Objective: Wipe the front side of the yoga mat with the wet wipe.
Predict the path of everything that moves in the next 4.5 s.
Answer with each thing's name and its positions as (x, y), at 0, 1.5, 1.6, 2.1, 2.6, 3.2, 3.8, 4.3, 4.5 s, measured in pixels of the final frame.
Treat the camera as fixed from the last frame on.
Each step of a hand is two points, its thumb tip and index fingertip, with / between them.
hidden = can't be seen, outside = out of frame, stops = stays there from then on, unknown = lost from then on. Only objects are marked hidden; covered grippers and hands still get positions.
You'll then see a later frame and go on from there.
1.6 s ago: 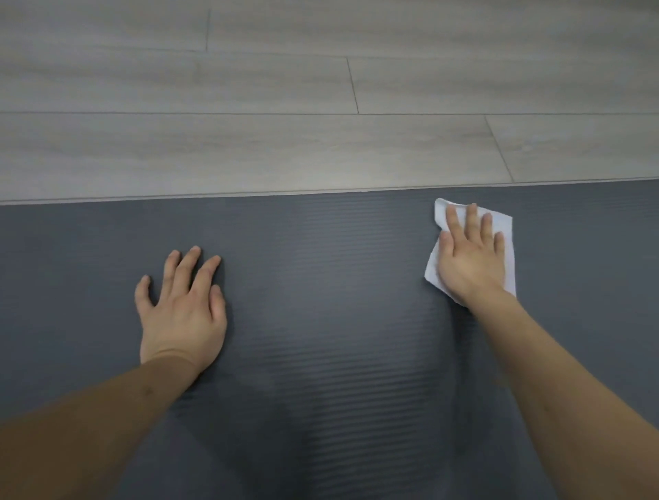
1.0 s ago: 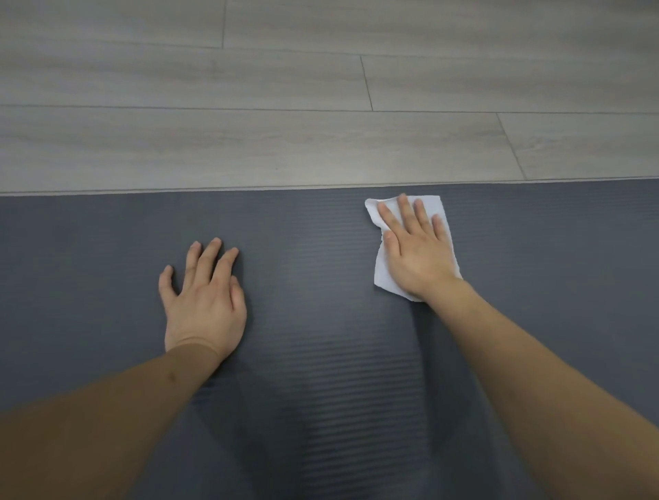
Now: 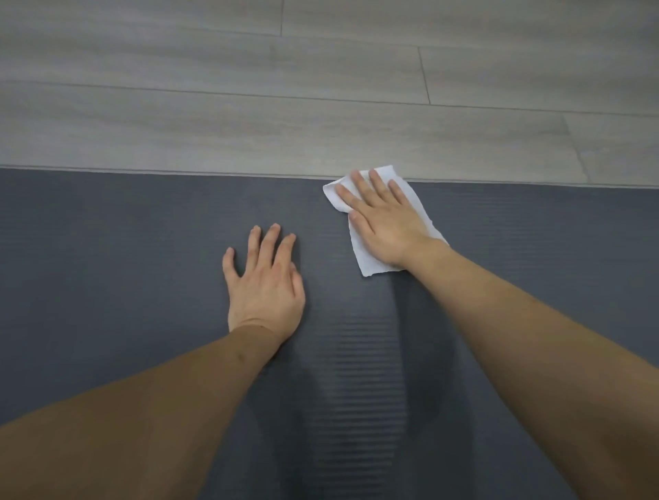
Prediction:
white wet wipe: (385, 221) (438, 258) (508, 255) (422, 296) (544, 333) (333, 388) (618, 369) (520, 418) (404, 497)
left hand: (287, 266)/(286, 237) (286, 265)/(286, 238) (286, 266)/(286, 239) (288, 265)/(286, 237) (294, 265)/(289, 236) (254, 314)/(264, 283) (393, 385)/(383, 333) (388, 378)/(383, 326) (351, 381)/(357, 343)
right hand: (355, 212)/(341, 186) (415, 244)/(406, 213) (487, 236)/(484, 207) (390, 281)/(384, 244) (523, 312)/(524, 277) (300, 385)/(286, 345) (592, 348)/(586, 309) (487, 406)/(474, 358) outside/(342, 451)

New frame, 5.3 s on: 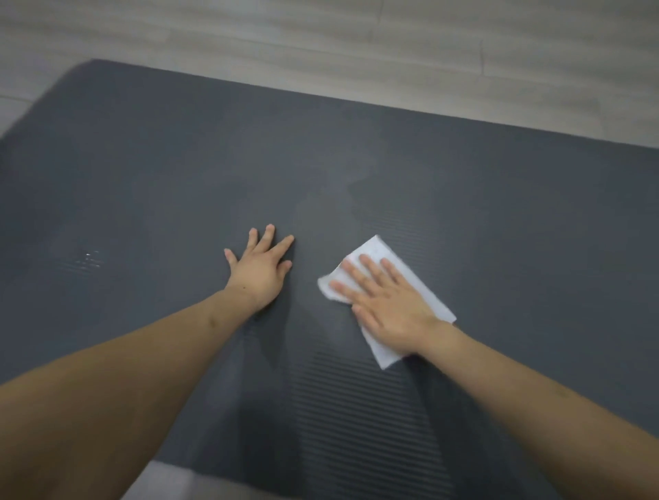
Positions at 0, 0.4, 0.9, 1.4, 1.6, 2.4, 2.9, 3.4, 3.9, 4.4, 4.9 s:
white wet wipe: (385, 301) (370, 265) (326, 442) (319, 364) (312, 416) (347, 236) (359, 172) (364, 131) (363, 118) (359, 132) (359, 134)
left hand: (286, 259)/(290, 235) (253, 307)/(257, 282) (220, 353)/(218, 322) (218, 361)/(221, 321) (212, 357)/(219, 321) (258, 231)/(260, 208) (279, 147)/(282, 132) (280, 147)/(282, 130) (280, 147)/(282, 128) (280, 147)/(283, 132) (267, 110)/(273, 108)
right hand: (357, 305)/(337, 280) (345, 263)/(326, 242) (301, 479)/(263, 470) (293, 396)/(263, 375) (294, 458)/(256, 452) (329, 233)/(319, 210) (343, 163)/(344, 143) (350, 115)/(354, 102) (347, 107)/(351, 91) (343, 120)/(346, 102) (343, 121)/(348, 106)

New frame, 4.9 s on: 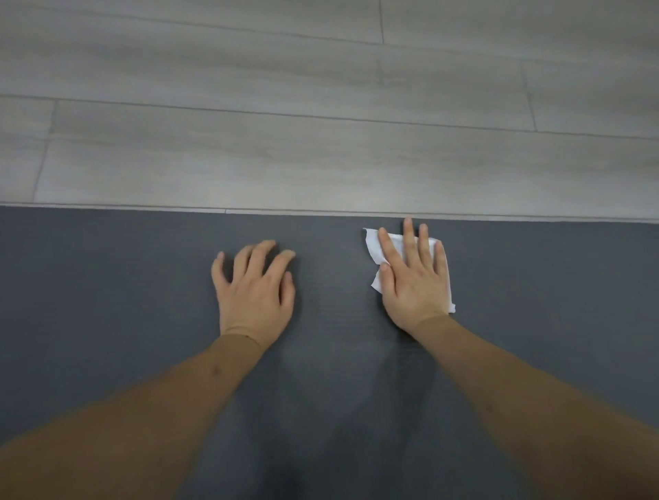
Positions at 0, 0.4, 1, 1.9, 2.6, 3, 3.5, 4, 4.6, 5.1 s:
white wet wipe: (411, 271) (411, 274) (404, 275) (382, 283) (383, 288) (382, 292) (382, 287) (410, 295) (372, 265) (222, 270)
left hand: (282, 275)/(284, 257) (278, 264)/(279, 232) (279, 262)/(279, 230) (282, 268)/(284, 230) (281, 264)/(284, 226) (281, 264)/(283, 228) (281, 263)/(283, 227) (226, 266)/(236, 241) (163, 265)/(163, 235) (177, 262)/(169, 226)
right hand: (390, 264)/(389, 230) (391, 266)/(392, 233) (385, 300)/(399, 283) (401, 277)/(406, 281) (408, 268)/(423, 251) (399, 269)/(436, 231) (365, 258)/(386, 230) (382, 282)/(399, 251) (340, 255)/(347, 222) (184, 267)/(183, 231)

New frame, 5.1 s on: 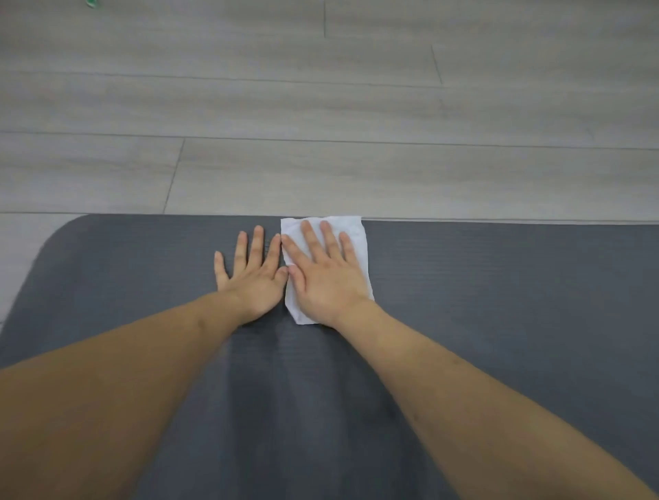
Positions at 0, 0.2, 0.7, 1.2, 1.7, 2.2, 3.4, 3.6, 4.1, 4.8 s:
white wet wipe: (326, 269) (375, 272) (583, 299) (549, 291) (312, 271) (264, 289) (512, 343) (426, 334) (231, 337) (544, 408)
left hand: (283, 264)/(275, 233) (282, 264)/(273, 234) (393, 293)/(370, 257) (394, 291)/(372, 257) (206, 285)/(201, 258) (191, 295)/(194, 264) (359, 341)/(353, 308) (285, 346)/(278, 313) (178, 352)/(182, 315) (365, 417)/(343, 367)
right hand: (295, 264)/(291, 234) (343, 266)/(340, 236) (547, 285)/(550, 255) (514, 277)/(517, 248) (276, 266)/(280, 232) (228, 288)/(232, 252) (475, 333)/(481, 294) (389, 326)/(398, 286) (192, 344)/(191, 302) (511, 401)/(509, 356)

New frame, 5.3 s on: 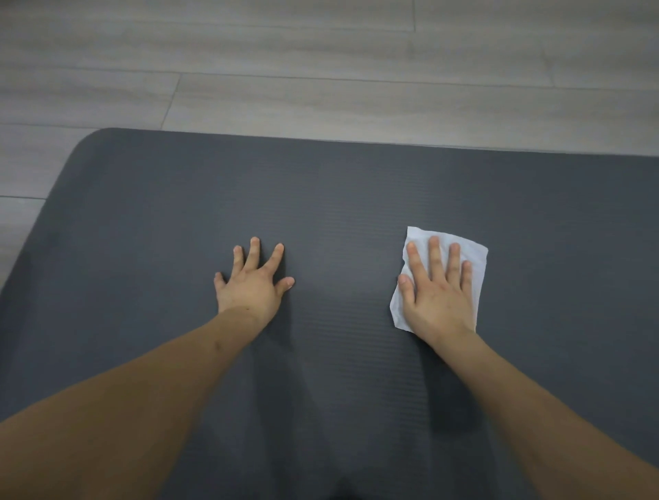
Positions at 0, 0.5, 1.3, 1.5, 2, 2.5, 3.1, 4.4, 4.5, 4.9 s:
white wet wipe: (441, 282) (386, 277) (291, 264) (187, 266) (273, 280) (407, 319) (403, 320) (173, 342) (165, 345) (324, 350)
left hand: (290, 275)/(279, 243) (202, 276)/(197, 251) (152, 276)/(146, 251) (110, 282)/(104, 258) (196, 293)/(195, 265) (311, 333)/(298, 284) (308, 341)/(300, 286) (102, 360)/(111, 329) (94, 365)/(104, 332) (214, 350)/(221, 318)
right hand: (409, 275)/(416, 245) (357, 272)/(362, 241) (267, 265)/(264, 232) (159, 269)/(153, 240) (251, 281)/(243, 251) (383, 312)/(381, 276) (384, 309)/(379, 275) (142, 353)/(139, 316) (135, 358)/(129, 323) (301, 344)/(295, 308)

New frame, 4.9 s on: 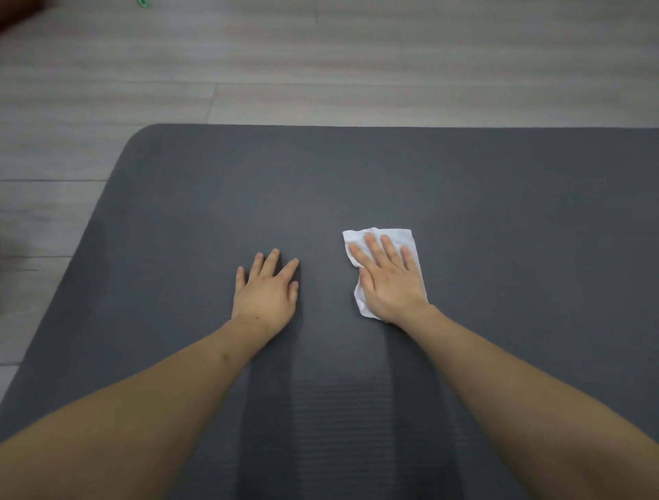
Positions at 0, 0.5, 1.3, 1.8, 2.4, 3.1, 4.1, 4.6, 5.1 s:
white wet wipe: (386, 273) (492, 288) (337, 286) (326, 298) (489, 319) (283, 314) (356, 287) (388, 347) (226, 357)
left hand: (294, 279)/(294, 256) (346, 284)/(344, 258) (213, 306)/(211, 279) (232, 313)/(230, 286) (349, 307)/(343, 276) (207, 331)/(202, 302) (262, 366)/(246, 334) (256, 376)/(243, 343) (157, 426)/(157, 390)
right hand: (367, 269)/(356, 244) (463, 280)/(463, 254) (314, 284)/(314, 256) (306, 300)/(293, 271) (465, 313)/(463, 282) (256, 323)/(248, 293) (337, 295)/(322, 266) (364, 359)/(349, 322) (195, 373)/(186, 337)

